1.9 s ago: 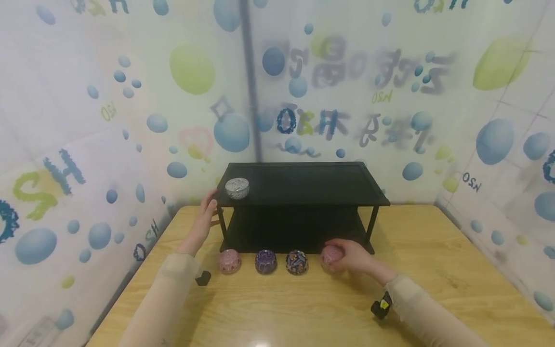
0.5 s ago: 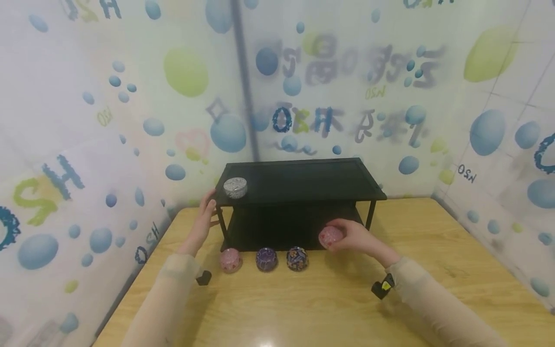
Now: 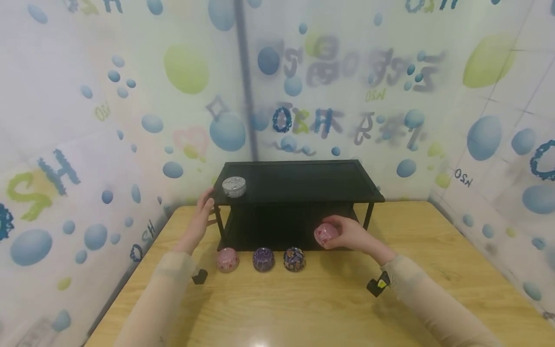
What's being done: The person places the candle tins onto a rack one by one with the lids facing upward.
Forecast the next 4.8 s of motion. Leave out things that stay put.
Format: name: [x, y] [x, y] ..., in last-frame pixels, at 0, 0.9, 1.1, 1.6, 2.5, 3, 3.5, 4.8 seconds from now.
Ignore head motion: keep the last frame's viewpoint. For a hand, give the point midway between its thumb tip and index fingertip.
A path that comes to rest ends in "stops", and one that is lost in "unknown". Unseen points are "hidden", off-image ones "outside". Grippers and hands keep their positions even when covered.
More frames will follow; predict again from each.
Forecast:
pink patterned candle tin: [326, 235] [328, 236] [328, 236] [328, 233] [329, 228] [329, 227] [329, 227] [330, 223]
right hand: [319, 235] [321, 236] [321, 236] [321, 235] [321, 229] [321, 229] [321, 228] [322, 223]

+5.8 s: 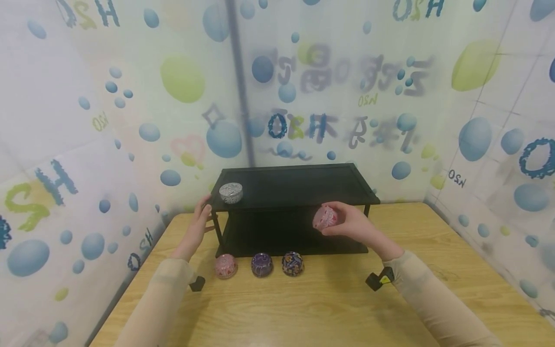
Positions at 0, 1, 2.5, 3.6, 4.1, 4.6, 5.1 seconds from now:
pink patterned candle tin: [325, 219] [318, 210] [306, 194] [296, 185] [292, 183] [287, 183] [281, 182]
right hand: [318, 220] [311, 210] [299, 194] [291, 184] [286, 185] [282, 184] [276, 183]

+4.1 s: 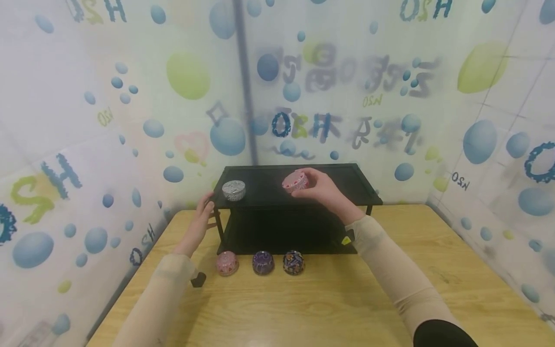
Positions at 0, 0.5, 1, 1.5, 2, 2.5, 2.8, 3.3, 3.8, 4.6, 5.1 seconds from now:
pink patterned candle tin: [295, 182] [290, 182] [284, 181] [281, 180] [276, 181] [274, 180] [272, 183] [269, 185] [267, 187] [263, 189] [262, 189]
right hand: [289, 183] [285, 183] [279, 182] [276, 182] [272, 182] [270, 182] [267, 183] [265, 185] [263, 187] [260, 188] [259, 189]

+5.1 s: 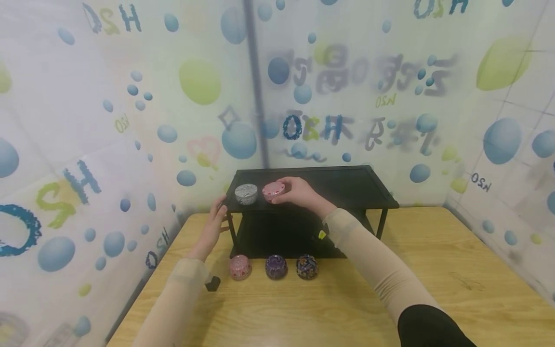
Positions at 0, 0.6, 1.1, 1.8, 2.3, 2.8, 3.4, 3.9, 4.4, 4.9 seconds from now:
right hand: [270, 192] [270, 192] [269, 192] [269, 193] [280, 190] [296, 203] [303, 226] [305, 245] [302, 257] [300, 264]

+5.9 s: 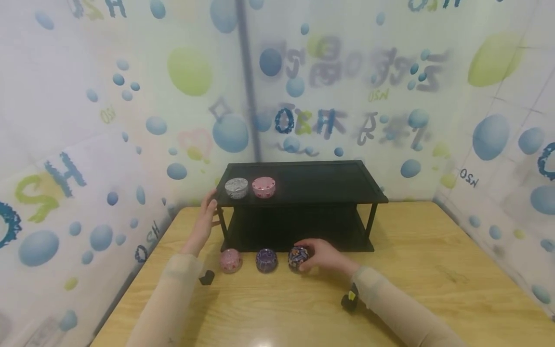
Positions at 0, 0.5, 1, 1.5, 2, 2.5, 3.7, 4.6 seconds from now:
dark multicolored floral candle tin: [298, 257] [301, 252] [299, 250] [298, 248] [297, 244] [297, 240] [295, 238] [296, 233]
right hand: [292, 258] [294, 252] [292, 251] [293, 248] [291, 242] [291, 240] [289, 237] [289, 234]

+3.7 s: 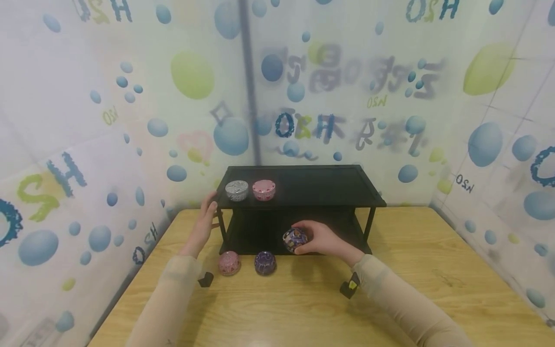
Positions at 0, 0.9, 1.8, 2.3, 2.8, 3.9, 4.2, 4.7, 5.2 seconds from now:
dark multicolored floral candle tin: [295, 240] [296, 235] [295, 233] [295, 231] [297, 230] [296, 228] [296, 225] stops
right hand: [288, 240] [289, 236] [288, 234] [287, 233] [288, 231] [288, 228] [288, 226] stops

